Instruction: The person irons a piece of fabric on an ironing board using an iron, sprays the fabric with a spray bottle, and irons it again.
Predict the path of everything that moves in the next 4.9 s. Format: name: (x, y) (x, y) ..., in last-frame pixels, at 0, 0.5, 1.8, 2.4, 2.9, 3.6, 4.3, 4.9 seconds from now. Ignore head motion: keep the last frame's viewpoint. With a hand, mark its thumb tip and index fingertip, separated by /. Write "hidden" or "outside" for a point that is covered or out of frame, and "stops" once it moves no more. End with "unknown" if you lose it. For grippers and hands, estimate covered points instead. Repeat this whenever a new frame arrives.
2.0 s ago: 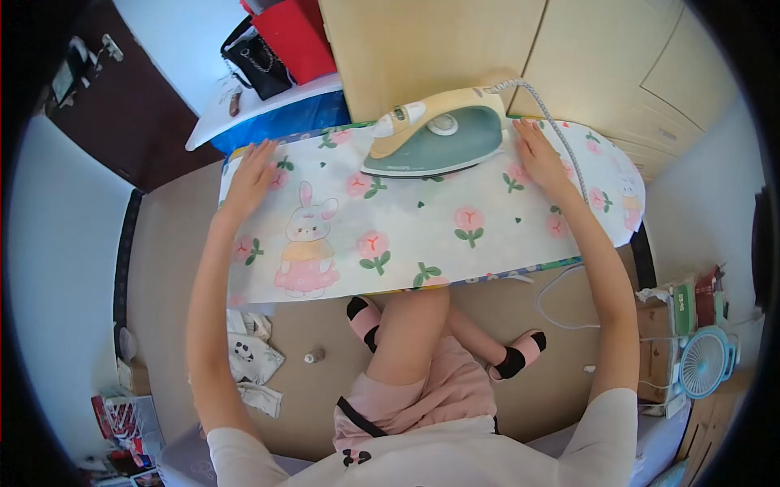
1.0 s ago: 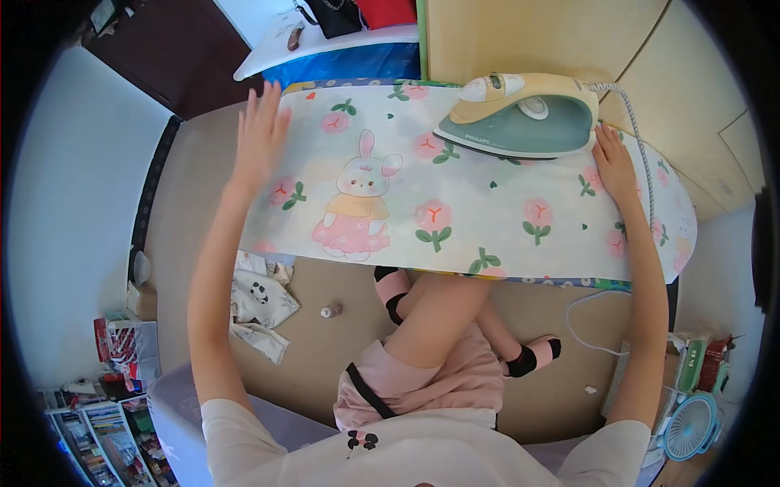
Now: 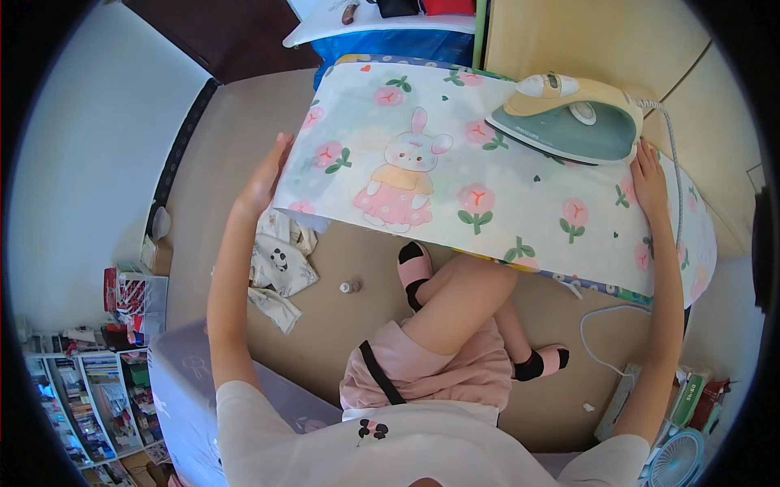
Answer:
left hand: (283, 136)/(299, 136) (309, 100)/(309, 90) (422, 57)/(426, 52) (459, 72)/(456, 71) (435, 110)/(447, 82) (391, 252)/(396, 199) (299, 214)/(294, 181) (413, 149)/(413, 107)

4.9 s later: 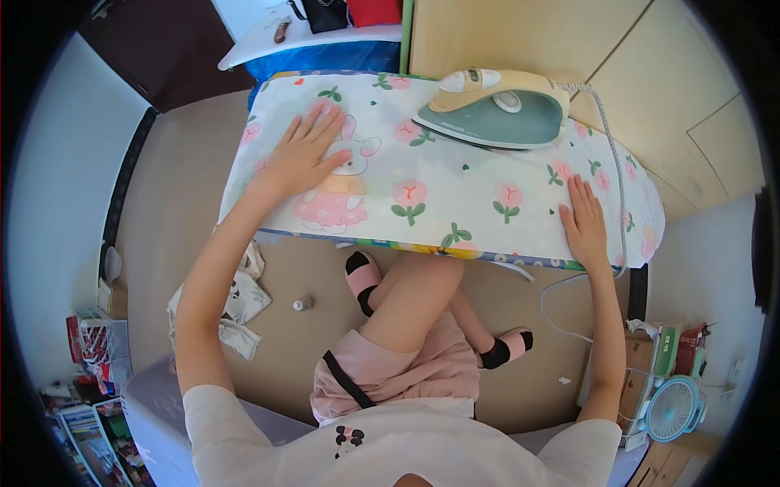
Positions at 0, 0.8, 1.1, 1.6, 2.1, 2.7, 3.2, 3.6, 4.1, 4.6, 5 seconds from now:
green and cream steam iron: (497, 111) (497, 111) (497, 111) (497, 111) (497, 111) (492, 109) (556, 99) (534, 151) (547, 121) (603, 107) (513, 148)
white fabric with rabbit and flower print: (441, 173) (445, 174) (440, 169) (456, 180) (449, 173) (423, 166) stops
left hand: (344, 156)/(341, 116) (384, 263)/(396, 212) (451, 263)/(463, 224) (485, 273)/(507, 240) (485, 271)/(505, 243) (501, 281)/(518, 255) (497, 277)/(517, 251) (499, 281)/(516, 252) (504, 280)/(516, 251) (503, 280)/(517, 255) (447, 267)/(454, 272)
right hand: (565, 209)/(573, 181) (532, 259)/(536, 220) (537, 261)/(540, 224) (563, 148)/(564, 130) (594, 165)/(607, 156) (499, 101)/(488, 72) (576, 86)/(569, 61) (549, 137)/(545, 113) (561, 106)/(559, 84) (625, 93)/(626, 75) (512, 125)/(528, 108)

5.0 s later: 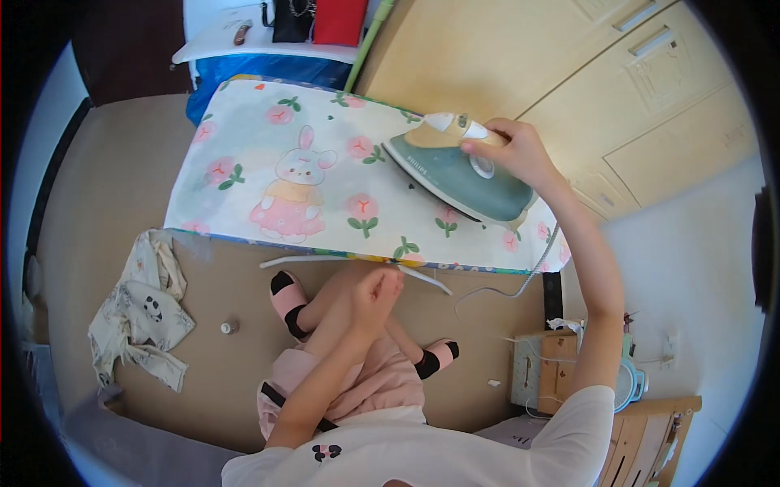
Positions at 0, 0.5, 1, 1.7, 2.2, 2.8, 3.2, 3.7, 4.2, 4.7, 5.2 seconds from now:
green and cream steam iron: (461, 170) (368, 185) (367, 184) (352, 162) (355, 139) (394, 152) (381, 175) (371, 177) stops
left hand: (395, 277)/(400, 282) (359, 241)/(367, 248) (354, 235)/(360, 241) (354, 236)/(362, 243) stops
right hand: (467, 151)/(478, 138) (374, 184)/(376, 152) (366, 171)/(396, 151) (348, 136)/(385, 131) (339, 96)/(380, 109) (398, 95)/(426, 112) (392, 127)/(403, 142) (385, 124)/(404, 142) (385, 125)/(402, 143) (391, 131)/(411, 142) (392, 129)/(408, 140)

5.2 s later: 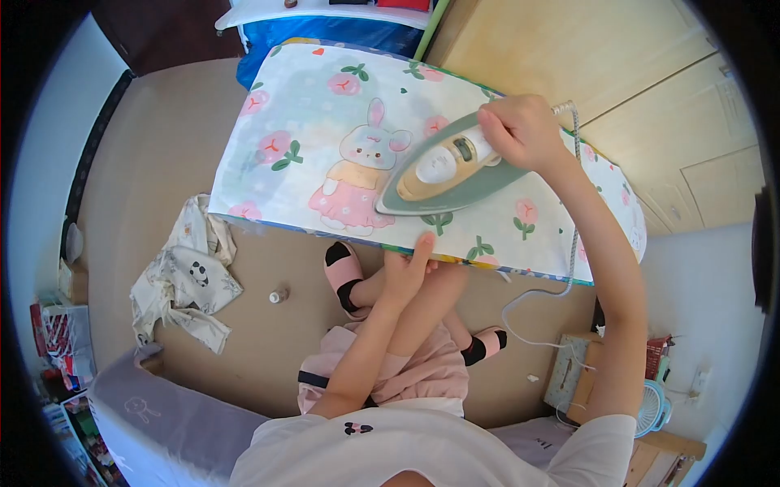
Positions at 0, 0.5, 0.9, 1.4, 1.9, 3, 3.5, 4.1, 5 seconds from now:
green and cream steam iron: (451, 169) (457, 161) (466, 166) (464, 165) (463, 167) (467, 168) (464, 167) (470, 172) (460, 237)
white fabric with rabbit and flower print: (420, 158) (420, 158) (420, 158) (420, 158) (420, 158) (420, 158) (420, 158) (476, 194) (416, 217)
ironing board with colorful cover: (420, 162) (420, 162) (420, 162) (420, 162) (420, 162) (420, 162) (420, 162) (475, 199) (416, 217)
left hand: (428, 235)/(430, 238) (425, 233)/(427, 239) (430, 309)/(427, 311) unknown
right hand: (482, 117)/(498, 130) (475, 114)/(488, 128) (475, 113)/(484, 125) (472, 108)/(476, 120) (480, 108)/(483, 123) (477, 113)/(483, 126) (473, 107)/(476, 117) (480, 109)/(481, 120) (484, 267)/(503, 201)

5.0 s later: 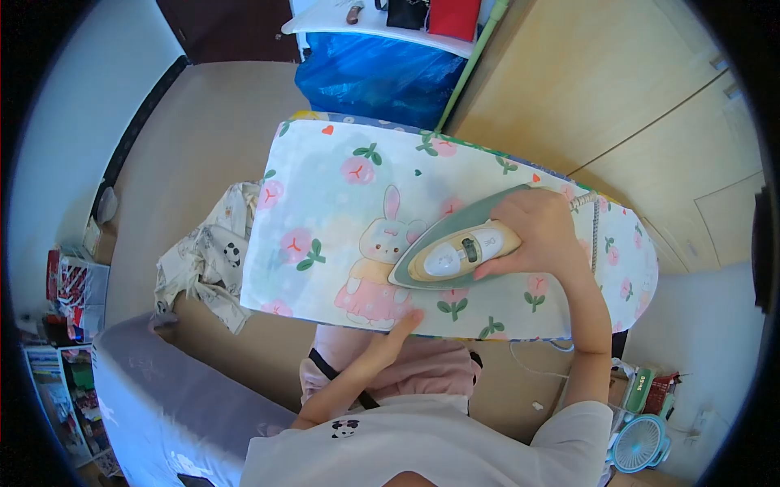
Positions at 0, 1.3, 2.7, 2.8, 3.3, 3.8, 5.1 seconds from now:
green and cream steam iron: (461, 247) (482, 258) (504, 249) (494, 255) (484, 253) (474, 250) (477, 251)
left hand: (415, 312)/(420, 305) (426, 325)/(427, 310) (478, 393)/(476, 386) (473, 389)/(472, 381) (455, 323)/(459, 317) (440, 325)/(439, 310) (433, 335)/(431, 322)
right hand: (478, 274)/(499, 222) (501, 291)/(513, 237) (527, 277)/(543, 235) (516, 288)/(532, 243) (502, 282)/(522, 235) (494, 277)/(516, 231) (492, 280)/(518, 232)

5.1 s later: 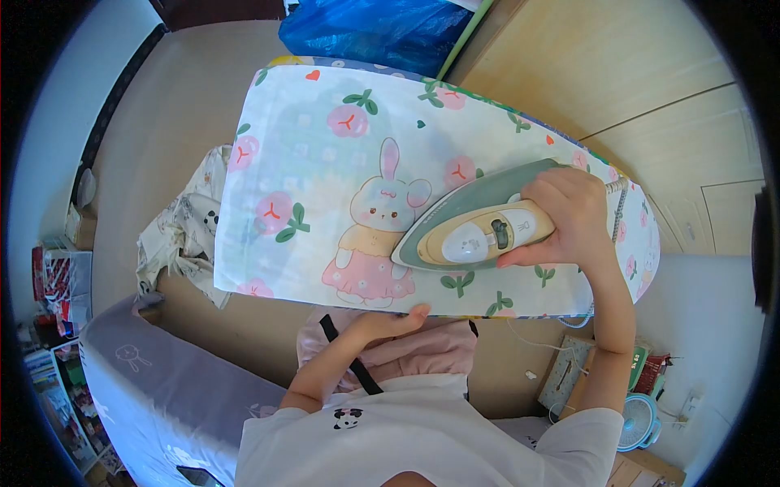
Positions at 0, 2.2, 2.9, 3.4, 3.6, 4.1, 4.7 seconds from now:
green and cream steam iron: (481, 225) hidden (484, 227) (485, 227) (483, 227) (505, 232) (514, 230)
left hand: (425, 314)/(423, 298) (391, 308)/(393, 286) (391, 306)/(393, 286) (392, 306)/(392, 286) (368, 306)/(369, 287) (377, 299)/(383, 283) (388, 310)/(399, 296)

